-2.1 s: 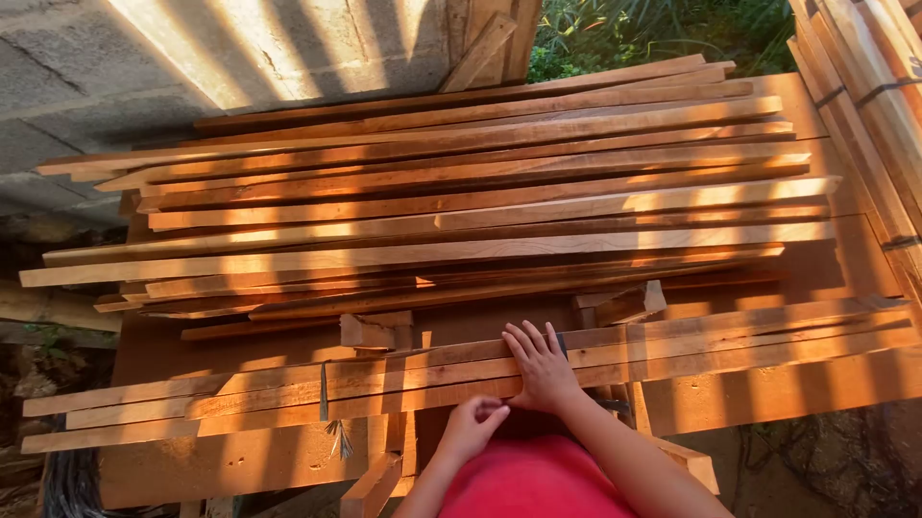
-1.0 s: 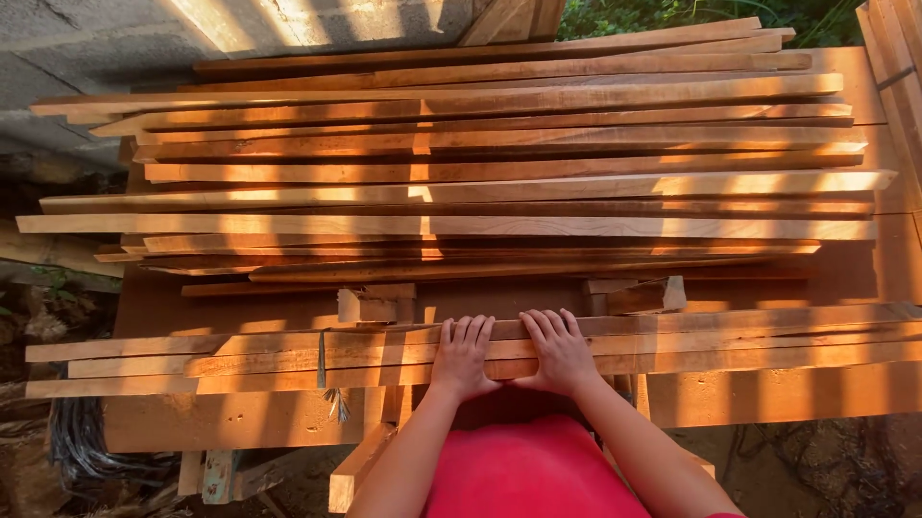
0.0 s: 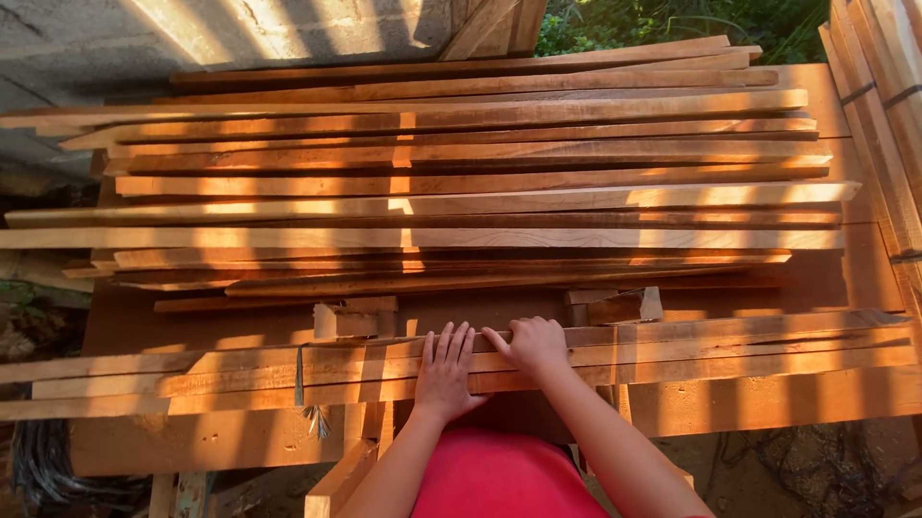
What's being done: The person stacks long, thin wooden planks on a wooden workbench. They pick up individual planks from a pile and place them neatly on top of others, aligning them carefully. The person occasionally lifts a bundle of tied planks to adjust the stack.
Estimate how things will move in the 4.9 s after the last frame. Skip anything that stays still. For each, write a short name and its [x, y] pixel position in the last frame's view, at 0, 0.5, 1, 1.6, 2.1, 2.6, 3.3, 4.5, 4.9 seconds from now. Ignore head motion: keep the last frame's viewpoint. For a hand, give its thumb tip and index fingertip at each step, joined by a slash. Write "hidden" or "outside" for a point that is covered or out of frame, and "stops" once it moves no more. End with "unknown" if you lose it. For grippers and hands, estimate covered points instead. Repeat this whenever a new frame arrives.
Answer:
tied bundle of wooden planks: [461, 366] [453, 387] [456, 425] [448, 429] [442, 428] [443, 429] [444, 427] [449, 368] [452, 372]
left hand: [487, 394]/[469, 328] [464, 419]/[469, 428] [435, 430]/[455, 425] [439, 438]/[460, 431] [438, 439]/[458, 434] [418, 423]/[433, 433] [434, 433]/[444, 431] [437, 384]/[449, 376] [438, 388]/[451, 380]
right hand: [488, 330]/[521, 341] [483, 368]/[519, 359] [485, 453]/[519, 394] [487, 418]/[525, 417] [481, 427]/[503, 400] [498, 455]/[500, 403] [497, 437]/[511, 400] [497, 397]/[504, 329] [514, 335]/[531, 330]

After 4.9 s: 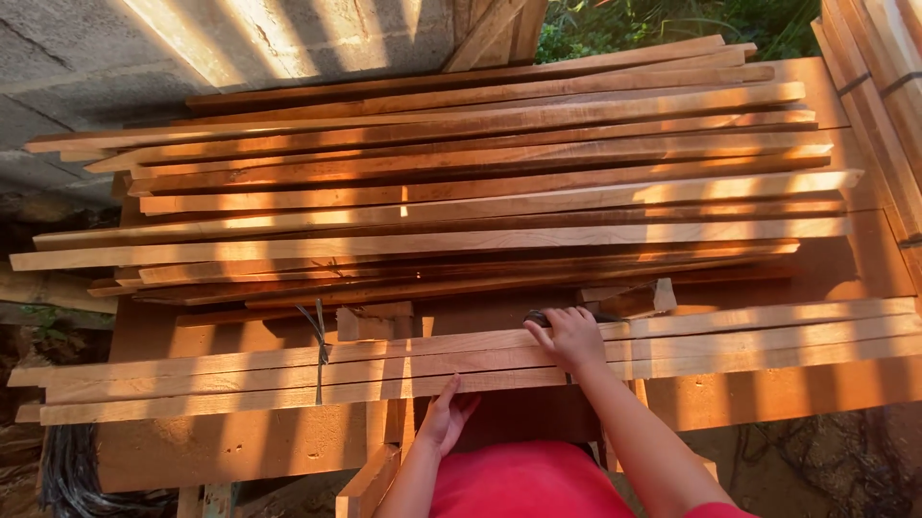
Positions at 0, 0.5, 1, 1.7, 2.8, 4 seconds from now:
tied bundle of wooden planks: [468, 363] [460, 356] [454, 359] [461, 359] [478, 395] outside
left hand: [455, 379]/[467, 372] [456, 377]/[463, 367] [453, 382]/[465, 378] [426, 384]/[441, 378] [399, 402]/[429, 377] outside/[918, 232]
right hand: [528, 324]/[544, 320] [529, 317]/[551, 324] [519, 328]/[535, 306] [521, 349]/[560, 335] [567, 378]/[586, 343] outside

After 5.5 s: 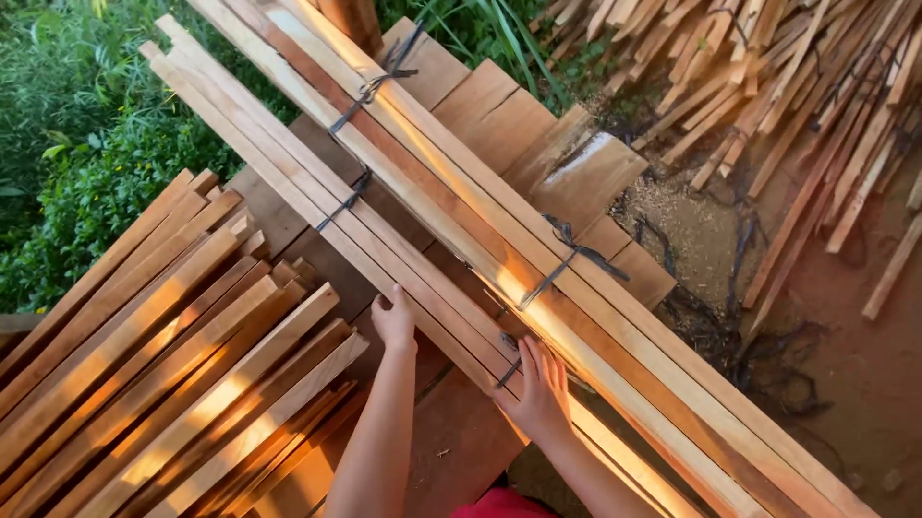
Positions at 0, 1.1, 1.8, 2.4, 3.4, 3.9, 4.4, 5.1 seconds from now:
tied bundle of wooden planks: [439, 305] [426, 308] [431, 306] [537, 103] stops
left hand: [396, 288]/[389, 296] [386, 283]/[384, 280] [397, 298]/[382, 293] [415, 456]/[396, 424] outside outside outside outside
right hand: [490, 389]/[523, 341] [565, 461]/[543, 462] [571, 461]/[551, 448] [498, 454]/[503, 433] outside/[298, 502] [268, 486]/[280, 462] [266, 497]/[278, 472] [265, 514]/[276, 464]

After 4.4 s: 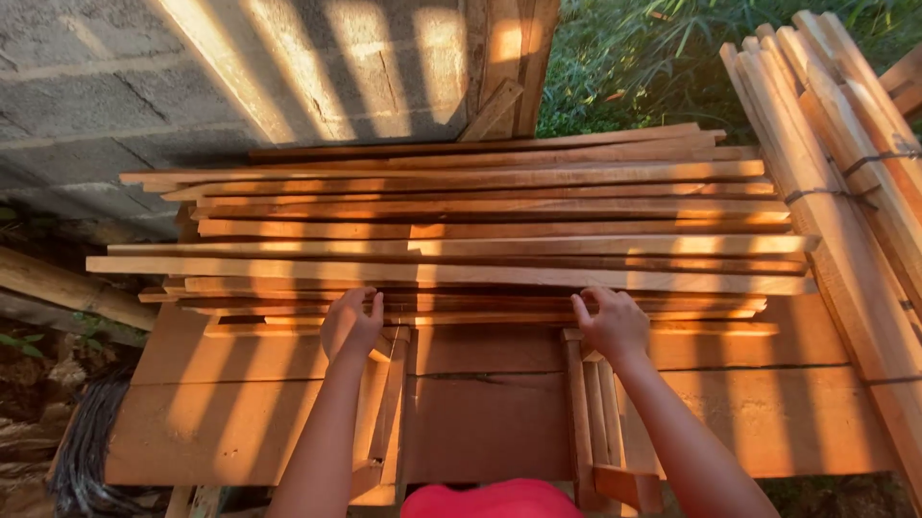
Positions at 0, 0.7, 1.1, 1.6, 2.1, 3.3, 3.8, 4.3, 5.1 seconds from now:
orange-brown wooden plank: [483, 230] [483, 230] [483, 230] [483, 230] [481, 213] [488, 328] [475, 359] [485, 381] [487, 454]
long pale wooden plank: [454, 273] [454, 273] [453, 285] [459, 233] [446, 229] stops
left hand: [378, 295]/[371, 294] [411, 298]/[390, 284] [406, 305]/[399, 276] [412, 246]/[408, 226] [415, 221]/[406, 202] [419, 344]/[414, 321] [432, 373]/[432, 348] [437, 374]/[437, 378] [455, 467]/[435, 440]
right hand: [575, 301]/[588, 297] [556, 310]/[576, 294] [516, 302]/[523, 274] [534, 239]/[536, 217] [532, 221]/[544, 198] [537, 350]/[533, 318] [522, 376]/[519, 354] [511, 390]/[505, 371] [493, 475]/[502, 432]

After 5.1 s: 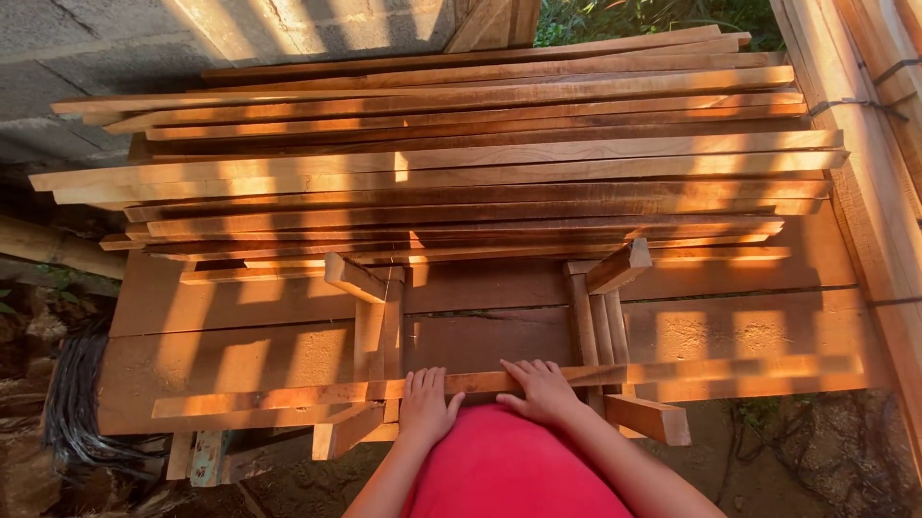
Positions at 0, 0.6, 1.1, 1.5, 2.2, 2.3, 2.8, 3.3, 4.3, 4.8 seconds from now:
right hand: [499, 397]/[505, 358] [504, 406]/[506, 370] [502, 391]/[507, 368] [510, 387]/[524, 368] [509, 389]/[525, 375] stops

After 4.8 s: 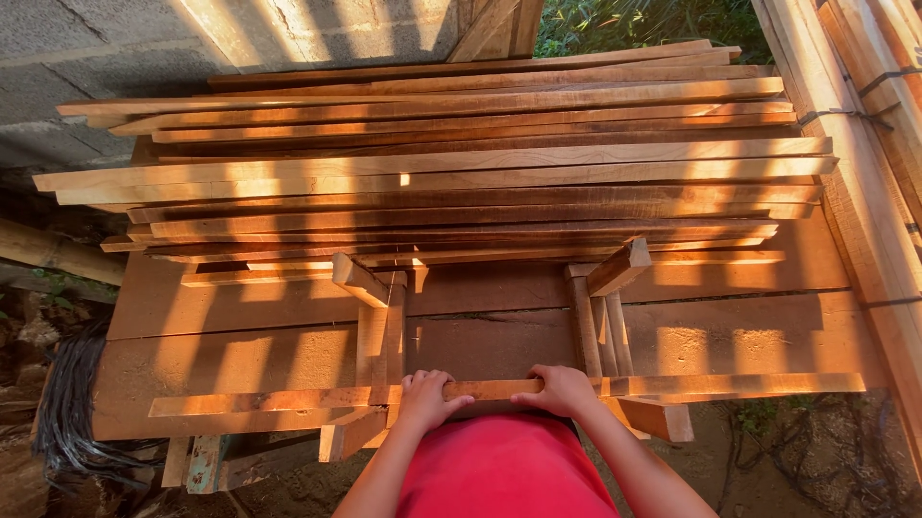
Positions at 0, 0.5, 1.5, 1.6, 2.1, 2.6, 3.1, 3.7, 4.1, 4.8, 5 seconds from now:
long reddish-brown wooden plank: [473, 199] [473, 199] [473, 199] [473, 199] [473, 199] [473, 199] [480, 200] [480, 219] [485, 214] [486, 274] [480, 290]
left hand: [474, 400]/[449, 384] [473, 400]/[447, 385] [451, 236]/[434, 203] [451, 238]/[435, 201] [455, 238]/[434, 198] [452, 244]/[433, 207] [449, 239]/[432, 205] [436, 243]/[433, 225] [463, 236]/[463, 210] [477, 297]/[470, 269] [475, 313]/[470, 285]
right hand: [512, 401]/[535, 380] [512, 395]/[535, 380] [510, 238]/[526, 204] [511, 239]/[527, 204] [504, 234]/[526, 198] [503, 241]/[527, 199] [512, 229]/[527, 196] [518, 242]/[527, 209] [503, 239]/[509, 217] [514, 296]/[520, 268] [508, 311]/[515, 282]

